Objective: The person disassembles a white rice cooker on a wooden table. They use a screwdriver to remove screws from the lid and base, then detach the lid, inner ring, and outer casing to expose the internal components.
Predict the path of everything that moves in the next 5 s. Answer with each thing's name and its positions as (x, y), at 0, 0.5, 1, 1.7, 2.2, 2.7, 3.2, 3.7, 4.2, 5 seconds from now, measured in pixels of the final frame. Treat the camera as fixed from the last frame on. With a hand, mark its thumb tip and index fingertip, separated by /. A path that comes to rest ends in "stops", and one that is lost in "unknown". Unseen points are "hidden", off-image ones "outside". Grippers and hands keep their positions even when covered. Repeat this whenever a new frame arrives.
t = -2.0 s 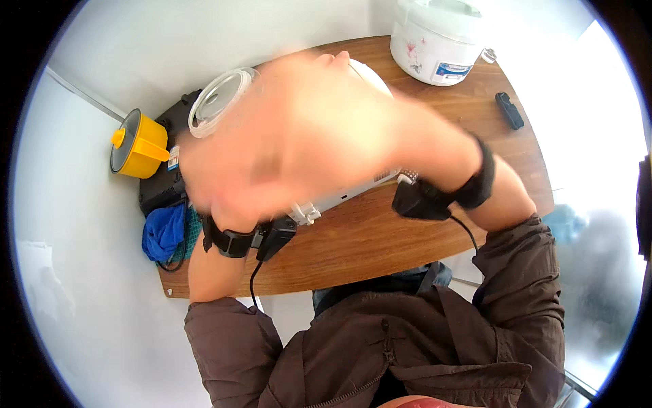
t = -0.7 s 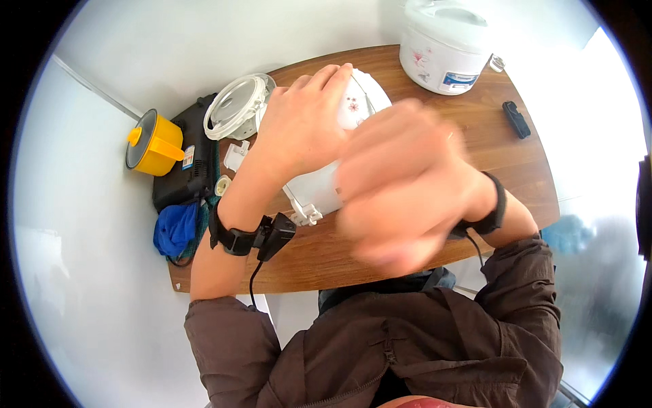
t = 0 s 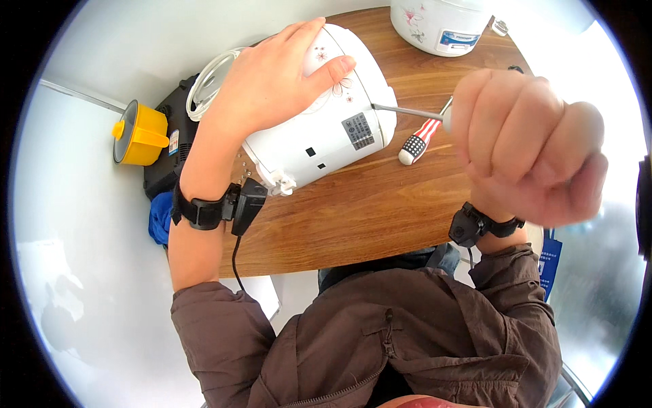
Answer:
white floral rice cooker body: (316, 114) (315, 119) (311, 113) (310, 113) (294, 101) (296, 92) (285, 90) (292, 86) stops
gray-handled flathead screwdriver: (444, 118) (365, 171) (368, 156) (343, 156) (383, 163) (384, 162) (368, 166) (361, 162) (327, 151) (336, 150)
round white cooker base cover: (379, 82) (375, 82) (370, 77) (373, 79) (355, 79) (356, 75) (346, 71) (351, 69) stops
left hand: (342, 63)/(317, 22) (348, 86)/(312, 23) (339, 77)/(305, 23) (342, 76)/(300, 23) (317, 48)/(308, 27) (238, 87)/(200, 58) (249, 148)/(256, 132) (224, 120)/(256, 126) (236, 140)/(265, 149) (221, 111)/(256, 107)
right hand: (603, 174)/(546, 188) (320, 270)/(349, 263) (327, 288)/(362, 254) (297, 256)/(322, 236) (373, 256)/(389, 244) (381, 268)/(388, 243) (367, 254)/(374, 244) (347, 249)/(359, 241) (282, 218)/(301, 213) (296, 240)/(323, 223)

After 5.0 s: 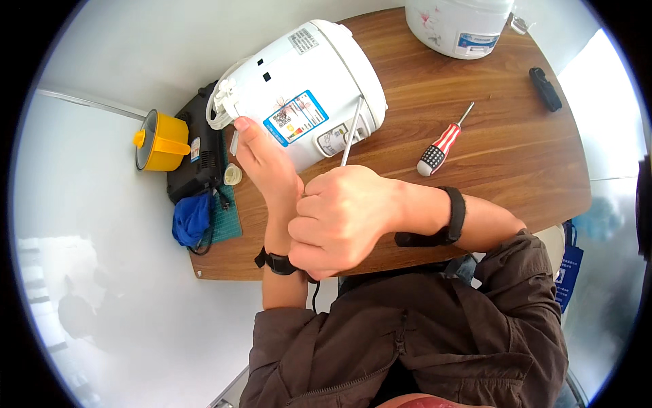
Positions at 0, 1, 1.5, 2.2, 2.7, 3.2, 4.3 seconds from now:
gray-handled flathead screwdriver: (344, 162) (391, 90) (358, 140) (343, 157) (425, 101) (420, 107) (335, 139)
round white cooker base cover: (364, 71) (347, 69) (354, 69) (358, 67) (357, 68) (357, 72) (343, 67)
left hand: (232, 123)/(268, 116) (256, 125)/(256, 110) (248, 127)/(262, 111) (254, 129)/(269, 116) (258, 132)/(264, 115) (262, 134)/(269, 115) (262, 138)/(274, 124)
right hand: (303, 251)/(329, 236) (526, 88)/(473, 117) (348, 263)/(365, 233) (309, 247)/(332, 231) (532, 166)/(493, 155) (493, 206)/(472, 178) (306, 241)/(333, 222)

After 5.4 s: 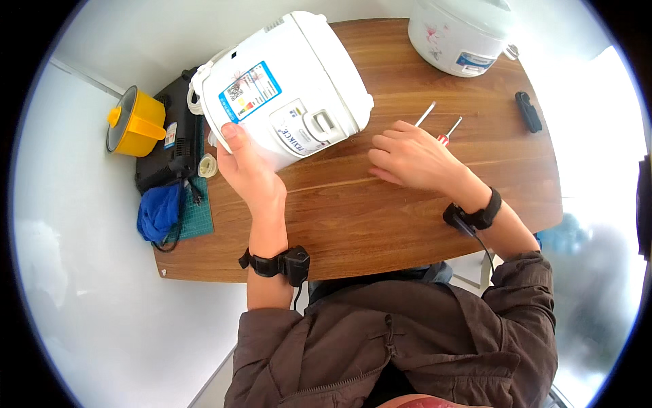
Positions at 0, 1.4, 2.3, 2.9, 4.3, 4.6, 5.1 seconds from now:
white floral rice cooker body: (283, 92) (279, 91) (282, 87) (294, 98) (275, 118) (282, 111) (294, 101)
gray-handled flathead screwdriver: (420, 121) (400, 156) stops
round white cooker base cover: (340, 69) (342, 76) (329, 85) (343, 98) (312, 165) (318, 156) (320, 143)
left hand: (222, 127)/(234, 108) (222, 128)/(232, 109) (200, 142)/(211, 113) (209, 143)/(227, 103) (215, 60)/(225, 68) (216, 58)/(229, 65) (255, 25)/(248, 36)
right hand: (375, 171)/(388, 163) (357, 140)/(363, 102) (392, 86)/(362, 87) (387, 97)/(382, 92) (347, 139)/(364, 72) (331, 154)/(352, 93) (365, 50)/(380, 82)

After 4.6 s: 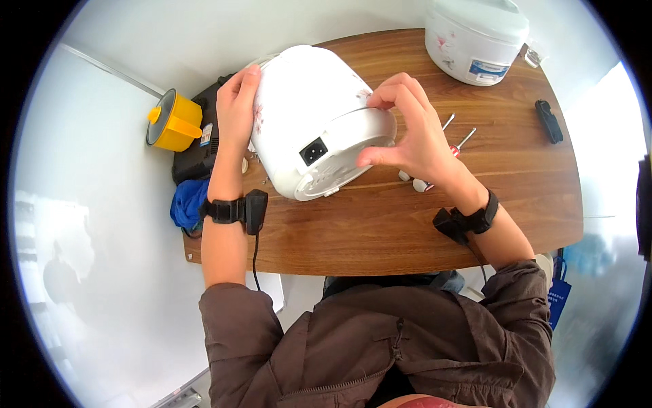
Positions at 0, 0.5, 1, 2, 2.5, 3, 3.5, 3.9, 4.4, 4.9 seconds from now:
white floral rice cooker body: (314, 117) (325, 109) (334, 111) (319, 118) (342, 107) (344, 104) (339, 104) (330, 105) (332, 106) (336, 104)
gray-handled flathead screwdriver: (445, 124) (445, 124) (445, 124) (414, 150) (520, 122) (509, 131) (478, 64) (317, 35) (310, 54) (495, 126)
round white cooker base cover: (344, 158) (347, 148) (353, 150) (348, 164) (374, 150) (372, 157) (371, 158) (364, 150) (365, 149) (371, 152)
left hand: (255, 68)/(266, 73) (289, 40)/(283, 47) (306, 32)/(302, 42) (259, 64)/(267, 70) (262, 71)/(277, 82) (272, 64)/(289, 71) (271, 63)/(284, 66) (266, 61)/(280, 71) (271, 57)/(285, 67) (271, 60)/(288, 70)
right hand: (355, 157)/(374, 105) (385, 67)/(399, 95) (401, 75)/(411, 104) (418, 160)/(409, 154) (618, 125)/(593, 117) (585, 102)/(572, 160) outside outside outside (593, 151)/(524, 166)

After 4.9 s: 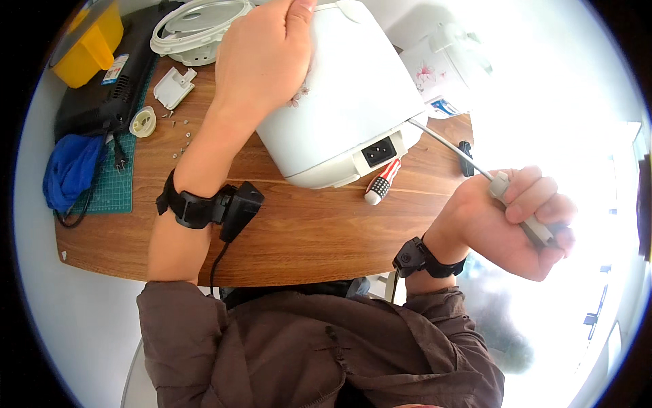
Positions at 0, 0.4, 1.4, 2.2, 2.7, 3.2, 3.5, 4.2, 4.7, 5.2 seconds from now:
white floral rice cooker body: (343, 90) (335, 90) (341, 90) (354, 77) (359, 83) (356, 97) (335, 85) (329, 75) (339, 77) (322, 64)
gray-handled flathead screwdriver: (492, 180) (506, 125) hidden (493, 150) (493, 141) (483, 125) (472, 134) (487, 224) stops
round white cooker base cover: (365, 158) (357, 149) (361, 156) (388, 128) (395, 129) (430, 145) (424, 146) (409, 144) (452, 140) (437, 97)
left hand: outside/(302, 21) outside/(285, 17) outside/(300, 18) (342, 26)/(316, 21) (335, 20)/(323, 24) (329, 23)/(323, 27) (309, 18)/(302, 25) (303, 16)/(297, 24) (320, 25)/(314, 17) (391, 131)/(416, 135)
right hand: (570, 230)/(549, 232) (593, 127)/(572, 133) unknown

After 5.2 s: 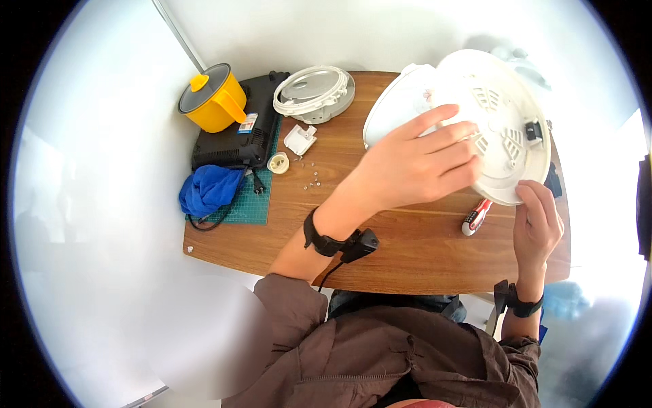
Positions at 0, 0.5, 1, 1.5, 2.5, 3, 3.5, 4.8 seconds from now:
white floral rice cooker body: (399, 104) (399, 104) (399, 104) (416, 125) (412, 135) (424, 150) (429, 143) (428, 144)
round white cooker base cover: (494, 128) (308, 62) (308, 83) (301, 81) stops
stars-and-stripes screwdriver: (477, 215) (477, 215) (477, 215) (477, 215) (472, 213) (489, 194) (489, 194) (479, 102)
left hand: (457, 161)/(474, 160) (290, 90)/(288, 83) (293, 100)/(294, 79) (361, 108)/(356, 95) (355, 113)/(371, 106) (376, 118)/(391, 123) (357, 101)/(374, 100) (386, 94)/(395, 86)
right hand: (529, 198)/(526, 190) (525, 184)/(526, 170) (519, 193)/(525, 176) (510, 189)/(520, 176) (461, 235)/(464, 206) (473, 203)/(486, 182) (472, 202)/(483, 182) (513, 96)/(516, 45)

